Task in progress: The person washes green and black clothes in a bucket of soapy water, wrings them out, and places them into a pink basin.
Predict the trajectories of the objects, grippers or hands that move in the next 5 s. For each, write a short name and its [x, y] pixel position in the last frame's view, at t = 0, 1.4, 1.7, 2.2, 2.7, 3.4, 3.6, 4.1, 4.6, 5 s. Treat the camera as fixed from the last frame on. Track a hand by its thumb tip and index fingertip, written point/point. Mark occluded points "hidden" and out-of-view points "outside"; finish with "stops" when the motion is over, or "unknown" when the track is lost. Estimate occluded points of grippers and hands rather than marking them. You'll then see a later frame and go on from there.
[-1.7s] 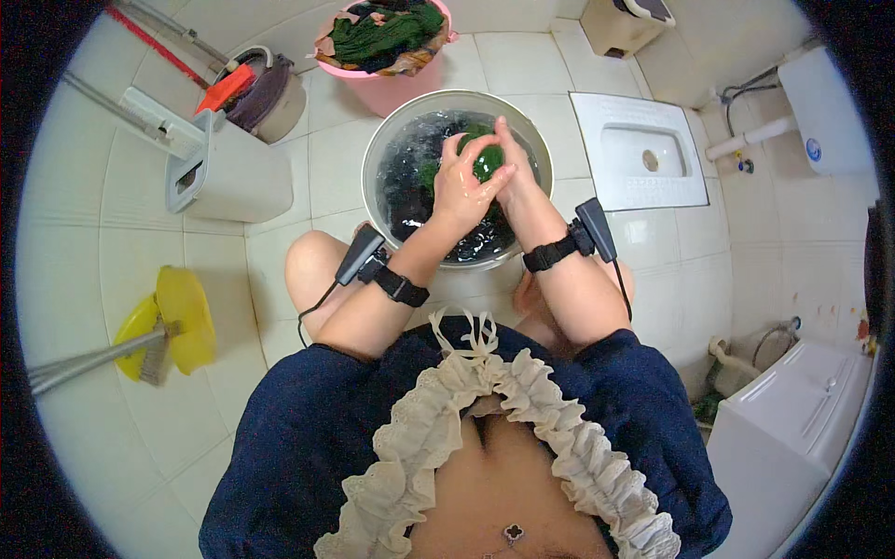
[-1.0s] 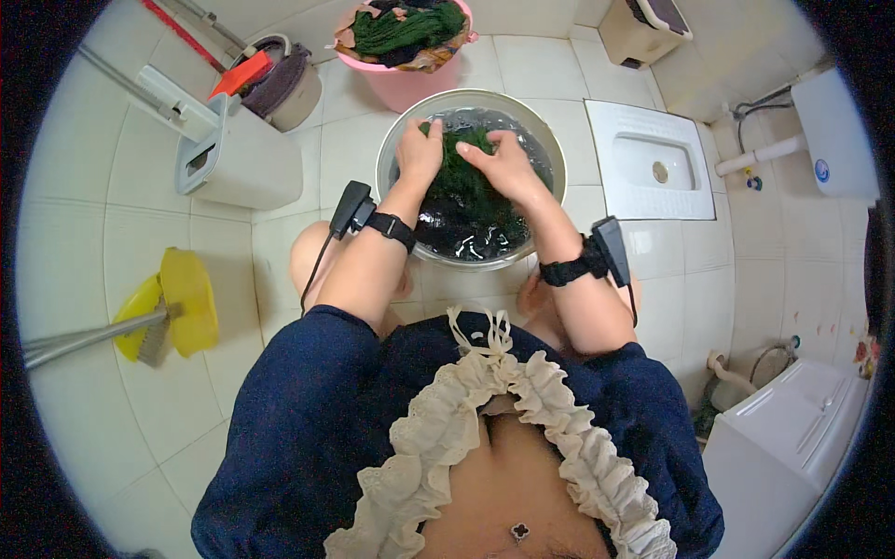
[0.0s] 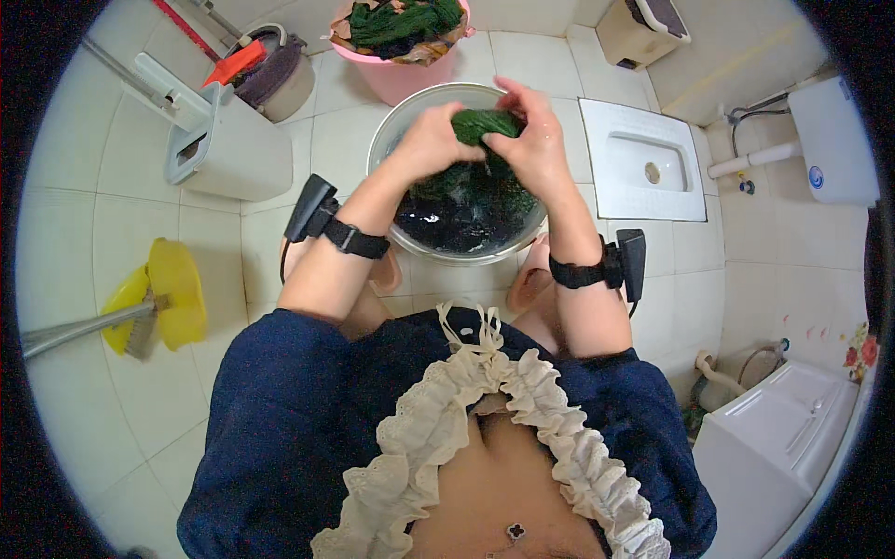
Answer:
dark green garment: [475, 143] [452, 179] [470, 183] [439, 125] [482, 140] [455, 187] [442, 171] [450, 175] [455, 184] [468, 158]
left hand: [481, 156]/[471, 121] [453, 119]/[446, 123] [466, 170]/[468, 130] [411, 75]/[404, 48] [511, 165]/[502, 124] [452, 105]/[444, 111] [416, 123]/[404, 109] [438, 221]/[442, 154] [437, 210]/[431, 177] [479, 214]/[452, 163]
right hand: [483, 140]/[494, 89] [486, 127]/[469, 136] [495, 88]/[494, 103] [471, 138]/[474, 117] [523, 96]/[485, 105] [474, 127]/[464, 140] [460, 141]/[491, 117] [484, 187]/[472, 157] [484, 194]/[480, 177] [488, 125]/[491, 124]

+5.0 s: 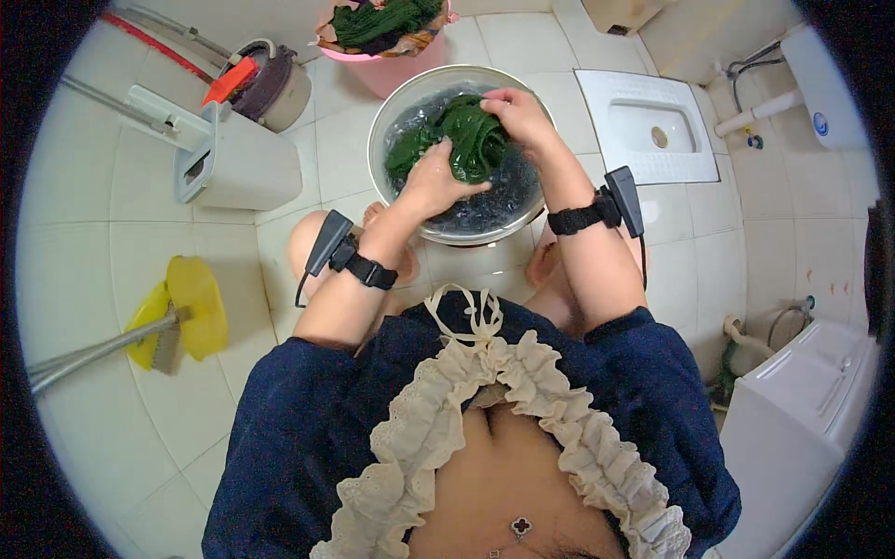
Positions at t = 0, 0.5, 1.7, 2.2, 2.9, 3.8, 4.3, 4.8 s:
dark green garment: [464, 137] [481, 116] [464, 123] [449, 146] [472, 151] [483, 144] [446, 144] [386, 99]
left hand: [482, 189]/[450, 144] [449, 95]/[454, 96] [382, 79]/[383, 82] [389, 126]/[385, 126] [460, 177]/[444, 153] [431, 172]/[417, 155] [387, 124]/[381, 116] unknown
right hand: [478, 102]/[482, 101] [509, 77]/[495, 67] [506, 78]/[527, 74] [505, 137]/[506, 125] [498, 170]/[486, 139] [525, 131]/[527, 103] [507, 85]/[523, 78] unknown

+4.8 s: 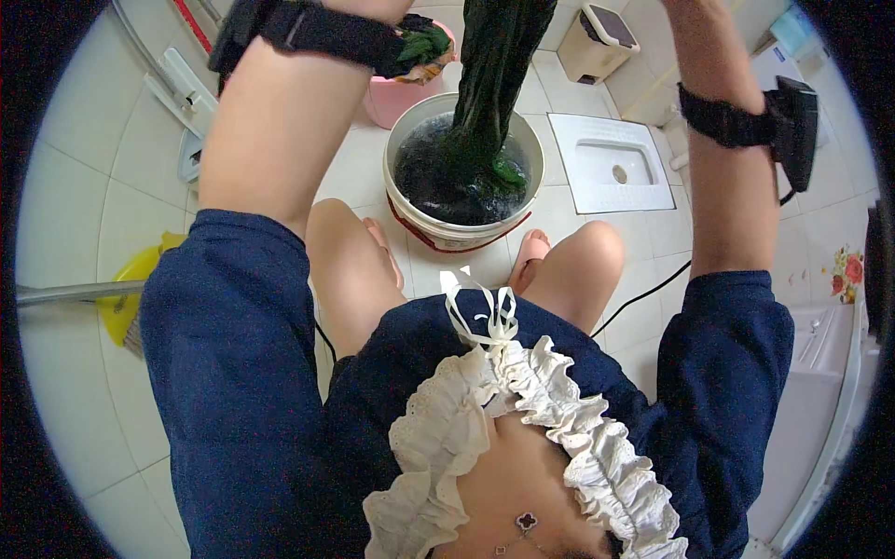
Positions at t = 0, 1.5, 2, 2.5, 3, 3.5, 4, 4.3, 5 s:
dark green garment: [492, 73] [558, 53] [547, 64] [574, 93] [530, 82] [580, 104] [527, 130] [528, 135] [507, 144]
left hand: outside [503, 132]/[462, 76] [558, 157]/[541, 106] [506, 97]/[504, 71] outside [657, 97]/[653, 69] [487, 105]/[502, 111] [508, 109]/[527, 113] [514, 113]/[505, 106]

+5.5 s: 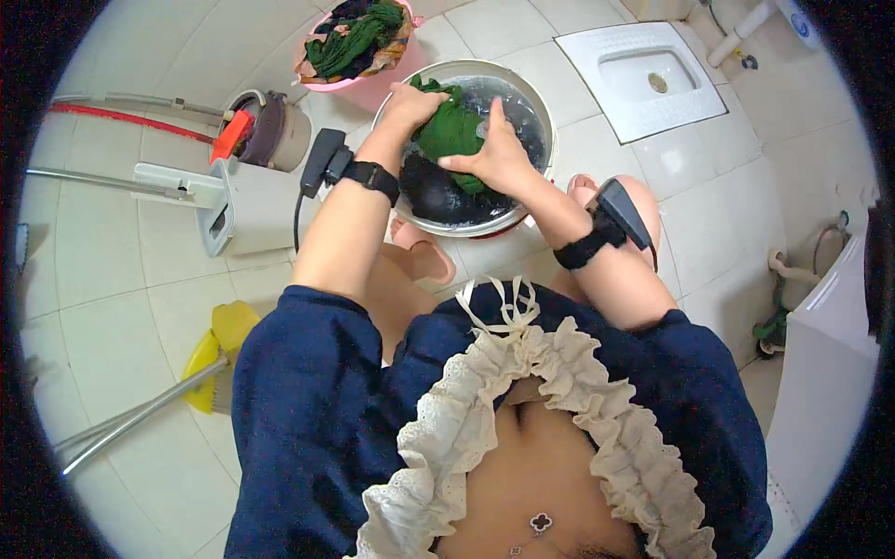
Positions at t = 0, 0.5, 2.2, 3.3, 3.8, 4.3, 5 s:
dark green garment: [450, 131] [467, 65] [434, 146] [433, 152] [429, 162] [409, 119] [452, 128]
left hand: [446, 96]/[403, 89] [379, 83]/[422, 71] [406, 68]/[424, 88] [446, 106]/[436, 101] [432, 104]/[407, 97] [324, 102]/[385, 56] [462, 109]/[441, 84]
right hand: [446, 173]/[482, 113] [492, 50]/[444, 49] [418, 152]/[431, 108] [413, 162]/[423, 144] [412, 167]/[412, 158] [491, 79]/[415, 125] [431, 184]/[428, 161]

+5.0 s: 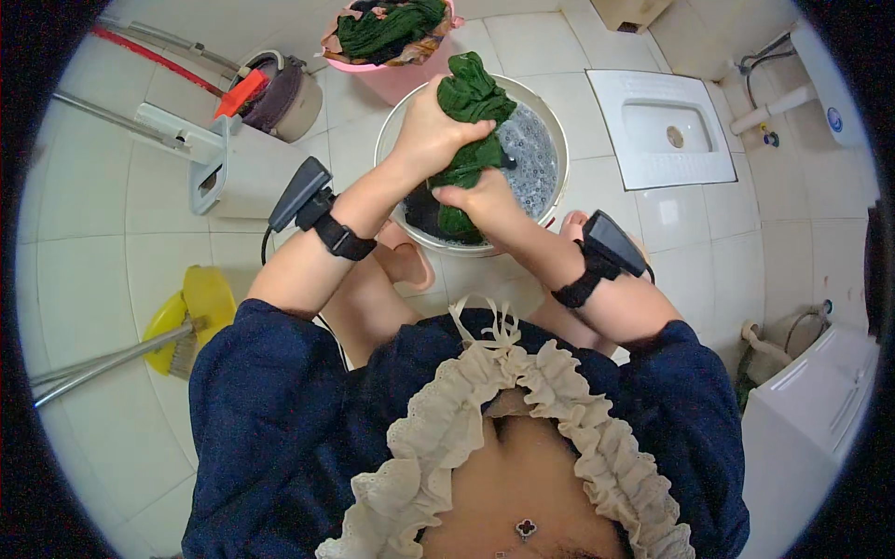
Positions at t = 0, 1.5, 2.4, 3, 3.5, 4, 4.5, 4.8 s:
dark green garment: [473, 140] [416, 120] [367, 14] [363, 26] [374, 26] [372, 31] [370, 24] [371, 37]
left hand: [488, 124]/[472, 93] [415, 113]/[453, 101] [385, 35]/[357, 6] [405, 57]/[396, 37] [400, 68]/[398, 57] [354, 27]/[341, 23] [398, 52]/[377, 40] [384, 67]/[383, 67]
right hand: [438, 192]/[439, 167] [466, 183]/[458, 117] [478, 182]/[476, 166] [487, 189]/[485, 174] [496, 187]/[492, 171] [483, 184]/[482, 166] [487, 187]/[486, 170] [494, 172]/[495, 156]

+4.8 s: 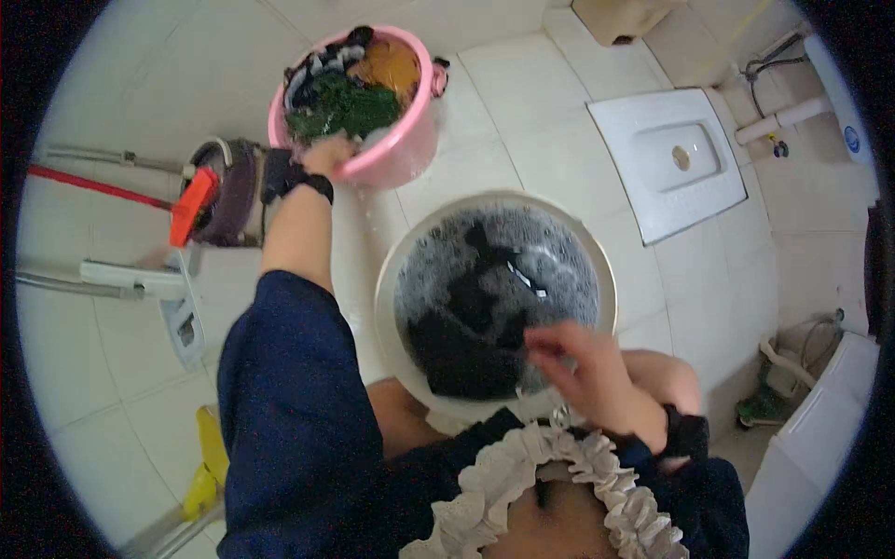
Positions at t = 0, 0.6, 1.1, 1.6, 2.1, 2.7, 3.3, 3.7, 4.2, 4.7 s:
dark green garment: [329, 112] [310, 146] stops
black garment: [461, 352] [452, 333] [531, 332] [564, 342] [515, 374] [489, 308] [487, 289] [502, 319] [531, 349] [513, 338]
left hand: [352, 147]/[350, 144] [388, 224]/[368, 194] [494, 324]/[481, 266] [516, 323]/[499, 315] [442, 351]/[402, 324] [467, 336]/[445, 257] [480, 324]/[475, 291] [485, 330]/[444, 278] [469, 341]/[449, 302] [572, 355]/[552, 323]
right hand: [536, 358]/[535, 334] [475, 340]/[469, 293] [575, 303]/[572, 273] [627, 323]/[628, 287] [648, 287]/[658, 274] [525, 319]/[504, 264] [517, 304]/[511, 270] [494, 291]/[511, 277] [682, 254]/[629, 275] [550, 232]/[517, 252]

